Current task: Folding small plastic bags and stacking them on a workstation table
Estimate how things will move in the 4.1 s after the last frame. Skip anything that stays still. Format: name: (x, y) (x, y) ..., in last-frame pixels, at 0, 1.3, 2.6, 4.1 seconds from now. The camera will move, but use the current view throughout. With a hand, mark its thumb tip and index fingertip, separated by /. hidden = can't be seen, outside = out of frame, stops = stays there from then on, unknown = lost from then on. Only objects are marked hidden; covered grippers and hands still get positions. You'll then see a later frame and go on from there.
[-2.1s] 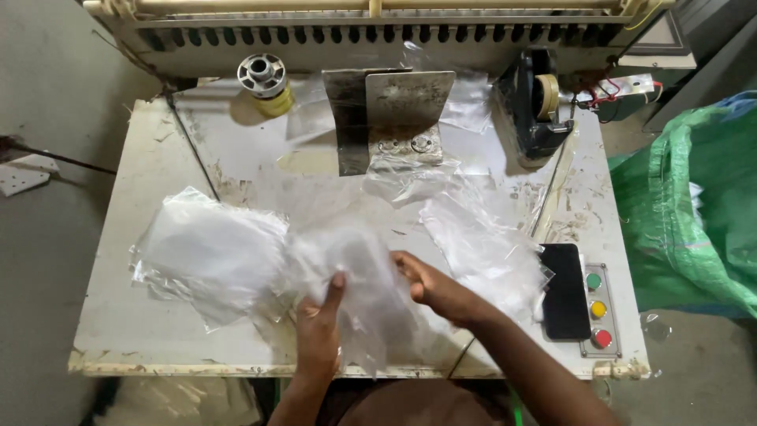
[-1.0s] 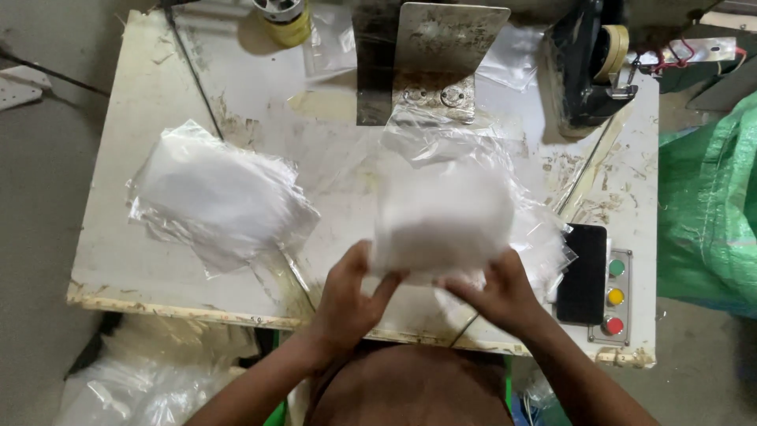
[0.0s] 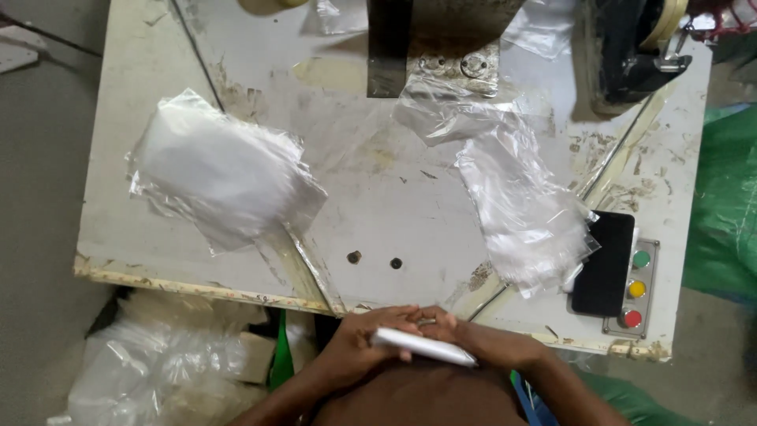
bundle of clear plastic bags: (423, 347) (456, 237) (404, 243) (411, 274)
left hand: (411, 356)/(416, 328) (274, 218)/(287, 220) (468, 322)/(483, 303) (410, 263)/(401, 235)
right hand: (444, 318)/(410, 331) (444, 250)/(450, 226) (435, 252)/(448, 258) (422, 254)/(418, 225)

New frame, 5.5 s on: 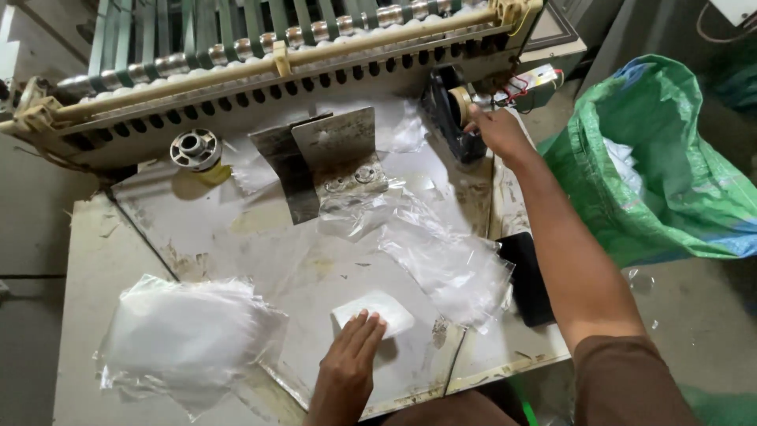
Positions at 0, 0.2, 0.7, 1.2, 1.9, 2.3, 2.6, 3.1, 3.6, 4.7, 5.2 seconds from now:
bundle of clear plastic bags: (374, 315) (380, 313) (409, 304) (442, 327) (449, 255) stops
bundle of clear plastic bags: (447, 263) (447, 263) (447, 263) (447, 263) (438, 273) (390, 256) (354, 261) (376, 398) (380, 425) (378, 354) (330, 387)
left hand: (361, 345)/(383, 323) (375, 339)/(386, 320) (420, 337)/(415, 329) (413, 343)/(425, 323) (338, 218)/(345, 216) (326, 262)/(368, 259) (363, 322)/(349, 301) outside outside/(375, 407) (255, 353)/(248, 356) (324, 364)/(333, 359)
right hand: (470, 104)/(467, 135) (478, 108)/(470, 121) (423, 293)/(415, 272) (429, 337)/(463, 307) (455, 274)/(448, 265) (391, 260)/(393, 237) (380, 315)/(373, 272) (415, 382)/(405, 329) (394, 396)/(380, 420) (385, 346)/(373, 347) (333, 389)/(316, 376)

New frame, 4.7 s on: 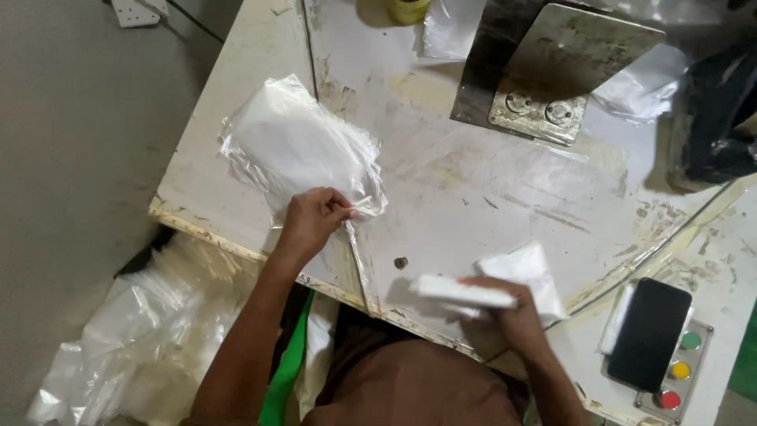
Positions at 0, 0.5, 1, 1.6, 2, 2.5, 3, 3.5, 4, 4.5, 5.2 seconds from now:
bundle of clear plastic bags: (464, 293) (418, 295) (526, 281) (483, 257) (480, 267) (475, 257) (479, 273) (480, 321) (506, 294) (500, 259) (527, 272)
left hand: (356, 213)/(348, 211) (419, 269)/(426, 269) (457, 273)/(474, 251) (512, 315)/(550, 309) (477, 290)/(482, 235) (473, 275)/(478, 234) (465, 292)/(452, 227) (459, 294)/(462, 292) (484, 286)/(501, 251) (452, 273)/(490, 264) (491, 290)/(515, 282)
right hand: (475, 291)/(462, 283) (426, 300)/(411, 276) (527, 278)/(518, 263) (495, 281)/(488, 282) (495, 256)/(477, 267) (448, 296)/(466, 249) (475, 283)/(487, 248) (486, 296)/(481, 303) (496, 279)/(503, 280) outside (730, 171)/(727, 192)

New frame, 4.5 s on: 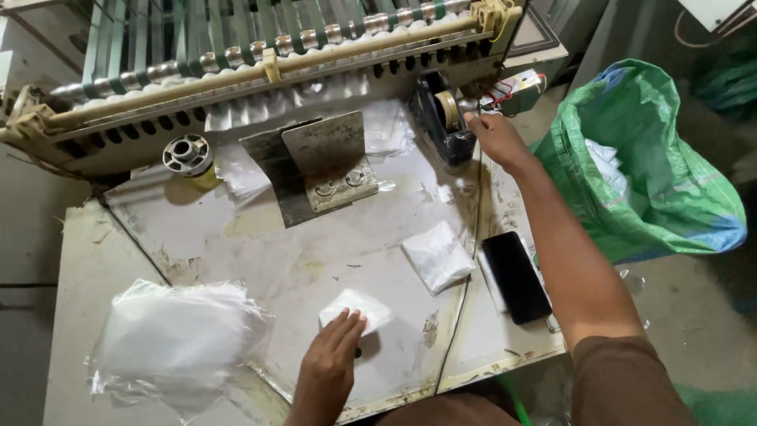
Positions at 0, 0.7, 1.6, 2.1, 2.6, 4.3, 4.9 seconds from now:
bundle of clear plastic bags: (357, 312) (374, 311) (449, 305) (450, 299) (439, 267) hidden hidden
left hand: (345, 346)/(361, 319) (373, 338)/(384, 319) (438, 307)/(450, 304) (436, 289)/(450, 285) (433, 264)/(408, 231) outside/(193, 386) (198, 190)/(226, 195)
right hand: (466, 113)/(491, 129) (468, 154)/(478, 165) (442, 317)/(467, 297) (443, 287)/(449, 259) (449, 278)/(464, 246) (417, 204)/(413, 187) (419, 129)/(409, 153)

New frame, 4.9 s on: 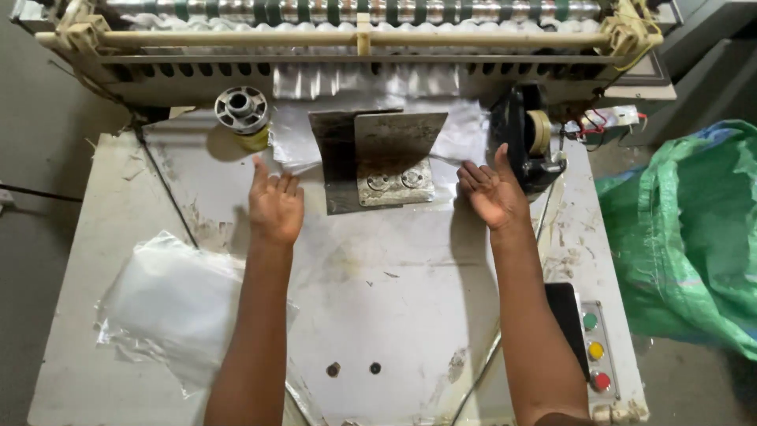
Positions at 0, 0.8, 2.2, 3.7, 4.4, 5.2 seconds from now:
stack of clear plastic bags: (295, 136) (304, 103) (364, 401) (347, 291) (430, 303) outside
stack of clear plastic bags: (461, 133) (461, 116) (465, 286) (469, 300) (479, 286) (479, 286)
left hand: (255, 155)/(277, 162) (322, 109)/(320, 112) (410, 375)/(397, 368) (324, 306)/(328, 320) (425, 343)/(414, 329) outside
right hand: (503, 145)/(477, 163) (441, 150)/(444, 147) (493, 341)/(466, 300) (478, 260)/(497, 263) (434, 323)/(439, 305) outside

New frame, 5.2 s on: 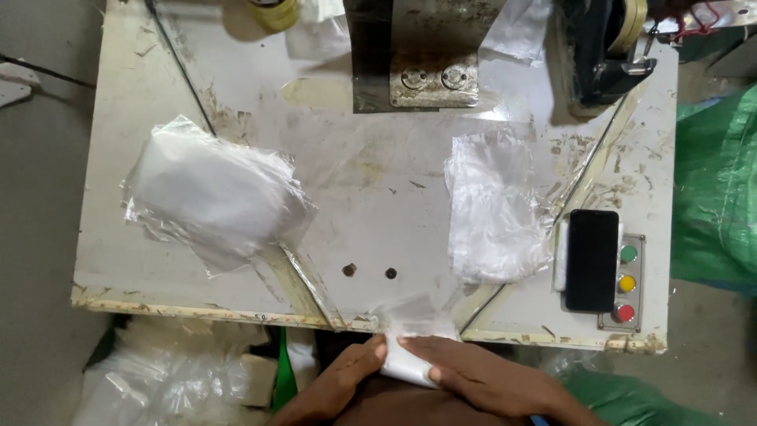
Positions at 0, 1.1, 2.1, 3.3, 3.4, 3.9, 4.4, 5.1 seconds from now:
stack of clear plastic bags: (414, 343) (442, 270) (430, 217) (410, 264) (428, 262) (433, 274) (413, 279) (422, 283)
left hand: (383, 346)/(405, 359) (341, 261)/(337, 219) (327, 276)/(352, 254) (423, 280)/(415, 230) (429, 285)/(422, 230) (446, 280)/(440, 232) (426, 283)/(423, 238) (417, 274)/(400, 237)
right hand: (434, 367)/(403, 340) (426, 286)/(431, 262) (421, 235)/(417, 241) (425, 250)/(420, 262) (476, 251)/(472, 237) (569, 261)/(618, 259) (422, 298)/(441, 244) (434, 269)/(433, 239)

